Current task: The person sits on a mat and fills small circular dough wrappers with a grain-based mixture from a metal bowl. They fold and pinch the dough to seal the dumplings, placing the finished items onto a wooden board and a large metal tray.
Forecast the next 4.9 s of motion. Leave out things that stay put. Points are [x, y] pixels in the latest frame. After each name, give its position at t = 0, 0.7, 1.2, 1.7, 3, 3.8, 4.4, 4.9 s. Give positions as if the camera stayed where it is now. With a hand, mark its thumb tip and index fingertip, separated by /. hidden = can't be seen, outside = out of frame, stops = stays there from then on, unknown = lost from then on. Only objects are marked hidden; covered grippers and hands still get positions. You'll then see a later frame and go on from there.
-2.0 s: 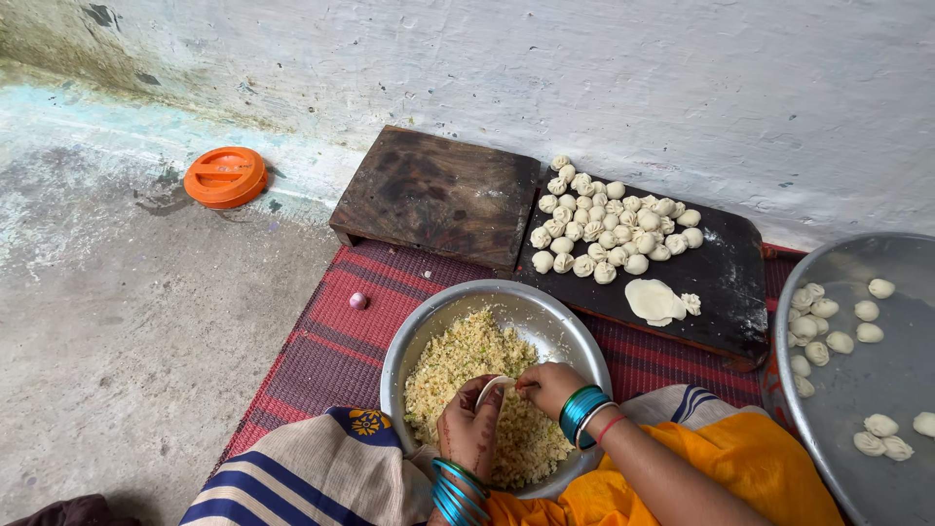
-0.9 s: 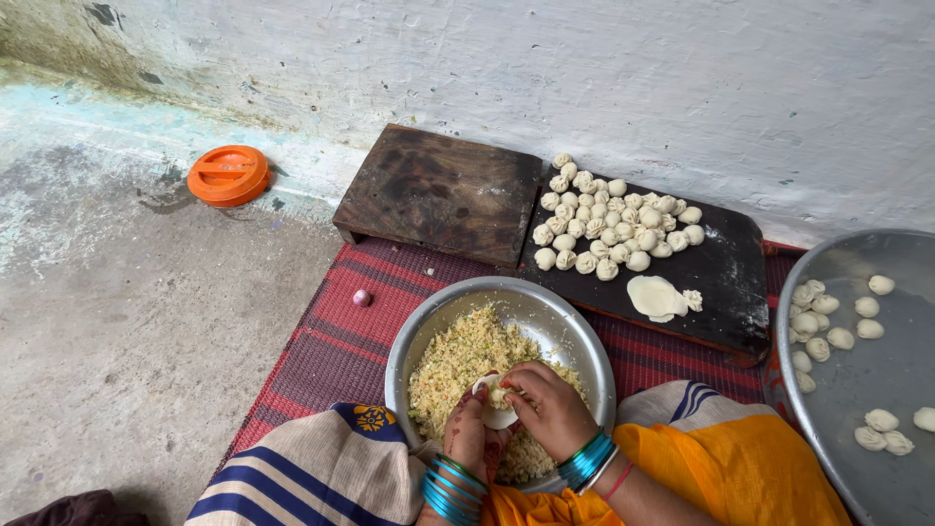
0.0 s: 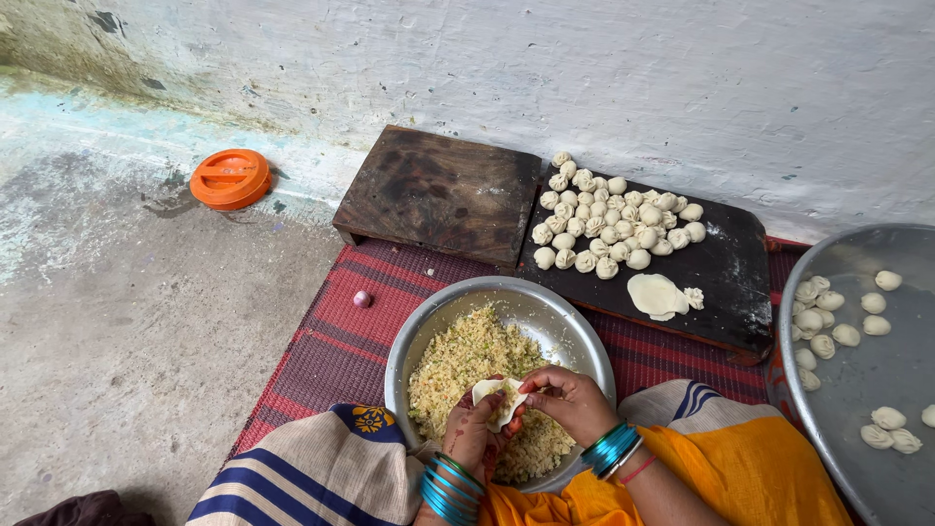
round dough wrapper / dumpling: [500, 399] [503, 405] [502, 407] [505, 409] [502, 410] [510, 402] [510, 396] [609, 329]
left hand: [495, 394]/[503, 379] [505, 401]/[500, 375] [503, 405]/[502, 379] [504, 407]/[508, 380] [501, 412]/[506, 378] [494, 390]/[517, 385] [504, 389]/[509, 377] [488, 384]/[504, 385]
right hand: [526, 399]/[521, 391] [524, 407]/[517, 390] [523, 412]/[516, 394] [522, 415]/[516, 402] [518, 417]/[512, 405] [518, 406]/[522, 398] [524, 395]/[524, 385] [627, 346]/[630, 344]

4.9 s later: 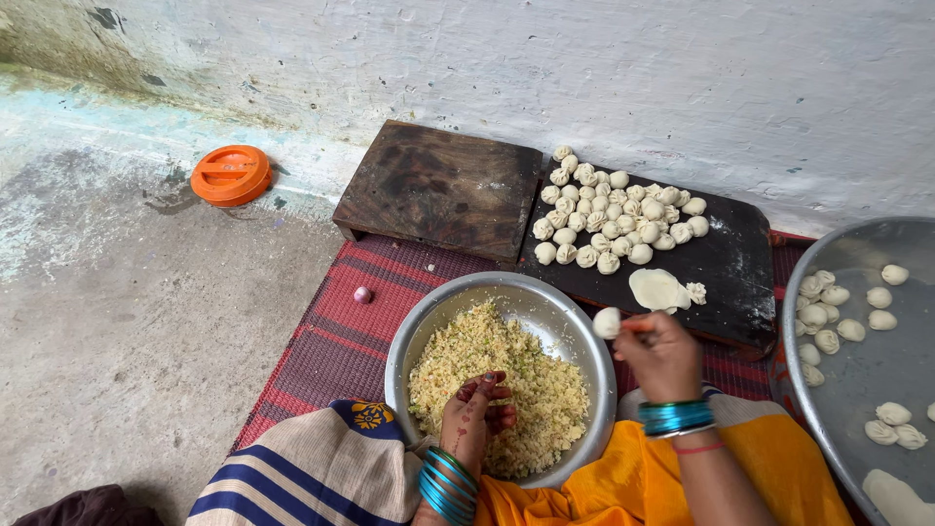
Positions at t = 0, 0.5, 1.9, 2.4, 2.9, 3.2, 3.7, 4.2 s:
round dough wrapper / dumpling: hidden hidden hidden [584, 311] [503, 431] [518, 402] [492, 384] [491, 401]
round dough wrapper / dumpling: [657, 289] [657, 289] [650, 283] [585, 304] [510, 408] [540, 385] [676, 280] [676, 280]
left hand: [487, 379]/[503, 380] [487, 380]/[505, 378] [497, 382]/[510, 380] [487, 374]/[510, 371] [469, 376]/[500, 369] [502, 387]/[520, 394] [492, 380]/[489, 373] [473, 388]/[479, 379]
right hand: [626, 340]/[629, 338] [758, 295]/[763, 283] [666, 283]/[668, 274] [594, 317]/[594, 308] [517, 424]/[509, 387] [538, 387]/[540, 375] [597, 335]/[595, 325] [579, 410]/[562, 397]

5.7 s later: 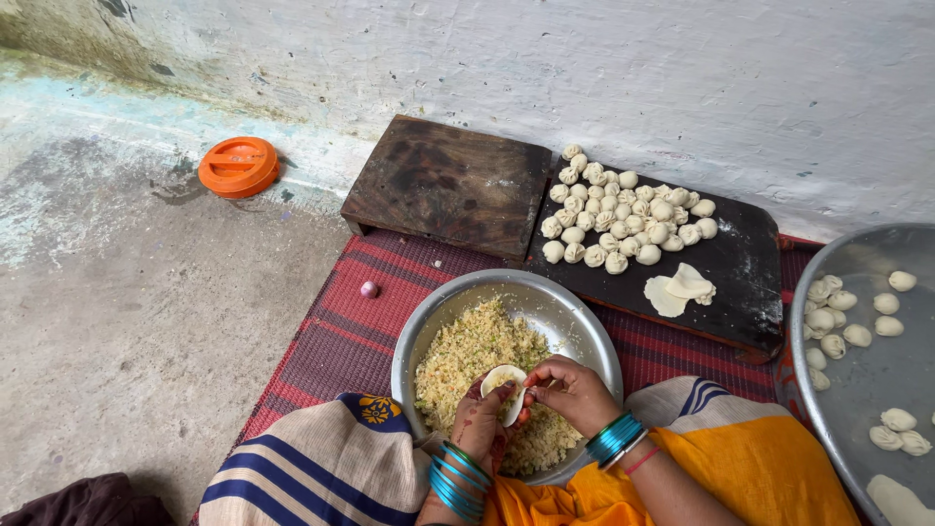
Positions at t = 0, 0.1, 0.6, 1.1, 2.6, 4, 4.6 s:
right hand: [534, 393]/[529, 385] [531, 393]/[527, 386] [531, 389]/[531, 381] [533, 393]/[530, 379] [521, 409]/[518, 388] [528, 397]/[529, 384] [531, 389]/[529, 363]

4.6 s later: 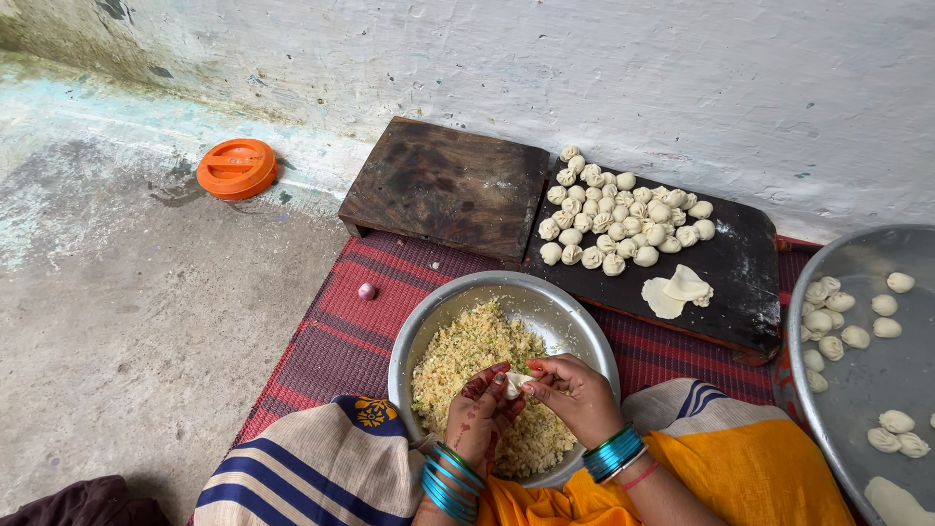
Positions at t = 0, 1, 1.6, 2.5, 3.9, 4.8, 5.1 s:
round dough wrapper / dumpling: [516, 384] [923, 399] stops
round dough wrapper / dumpling: [687, 283] [687, 283] [687, 283] [501, 390] [510, 396] [483, 383] [481, 382]
left hand: [497, 379]/[506, 369] [490, 378]/[507, 375] [497, 378]/[509, 374] [500, 381]/[496, 363] [518, 401]/[505, 375] [463, 381]/[478, 377] [473, 382]/[480, 373]
right hand: [528, 389]/[526, 362] [764, 297]/[773, 294] [720, 291]/[721, 286] [544, 425]/[547, 388] [528, 402]/[523, 389] [543, 440]/[516, 416] [548, 441]/[528, 416]

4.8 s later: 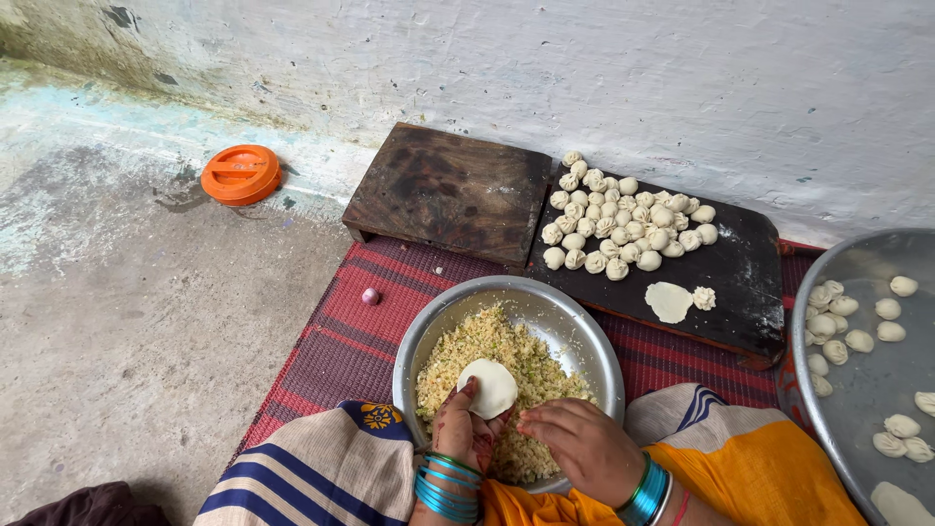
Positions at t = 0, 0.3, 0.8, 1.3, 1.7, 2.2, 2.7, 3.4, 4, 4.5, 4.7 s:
round dough wrapper / dumpling: [488, 387] [486, 386] [502, 389] [503, 395] [503, 393] [506, 395] [509, 402] stops
left hand: [468, 385]/[482, 381] [478, 385]/[485, 377] [484, 383]/[498, 378] [494, 392]/[508, 384] [494, 390]/[503, 374] [513, 394]/[518, 379] [517, 399]/[515, 383] [508, 405]/[501, 378] [498, 393]/[493, 374] [498, 400]/[498, 373] [503, 402]/[504, 378]
right hand: [548, 443]/[521, 420] [553, 444]/[532, 419] [557, 384]/[541, 367] [516, 395]/[513, 382] [558, 389]/[556, 380] [537, 395]/[531, 388] [532, 394]/[531, 386] [528, 409]/[527, 398] [524, 410]/[527, 398] [518, 413]/[520, 394] [520, 411]/[526, 400]

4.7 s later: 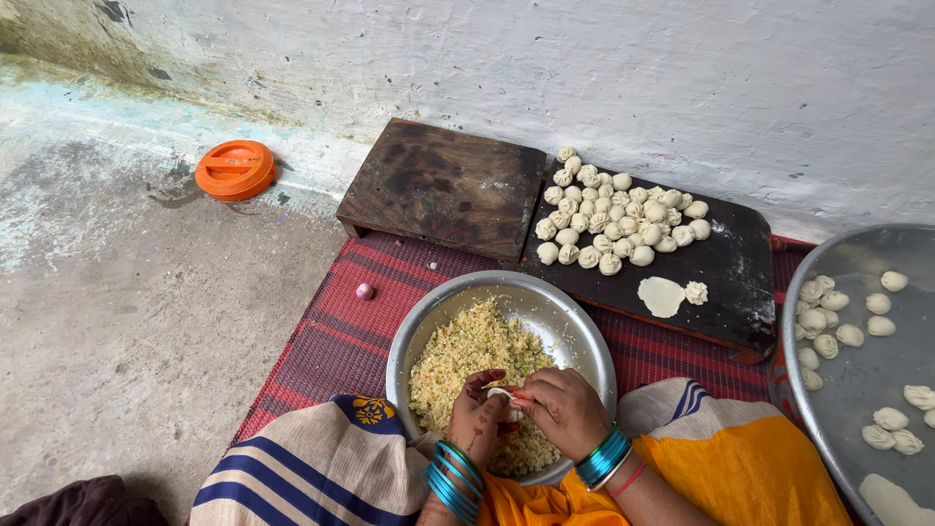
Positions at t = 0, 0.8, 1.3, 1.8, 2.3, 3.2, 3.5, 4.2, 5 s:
round dough wrapper / dumpling: [504, 403] [605, 316] [521, 360] [529, 379] [518, 394] [527, 389] [528, 397] [914, 354] hidden
left hand: [499, 397]/[501, 374] [482, 370]/[485, 355] [506, 358]/[518, 344] [511, 376]/[524, 362] [502, 366]/[519, 399] [516, 373]/[531, 384] [521, 372]/[525, 402] [483, 353]/[501, 360] [492, 358]/[506, 357]
right hand: [515, 406]/[522, 396] [618, 320]/[613, 321] [535, 371]/[533, 355] [539, 383]/[542, 376] [532, 402]/[536, 386] [539, 399]/[537, 385] [536, 411]/[537, 389] [886, 351]/[887, 344] [720, 295]/[724, 291]

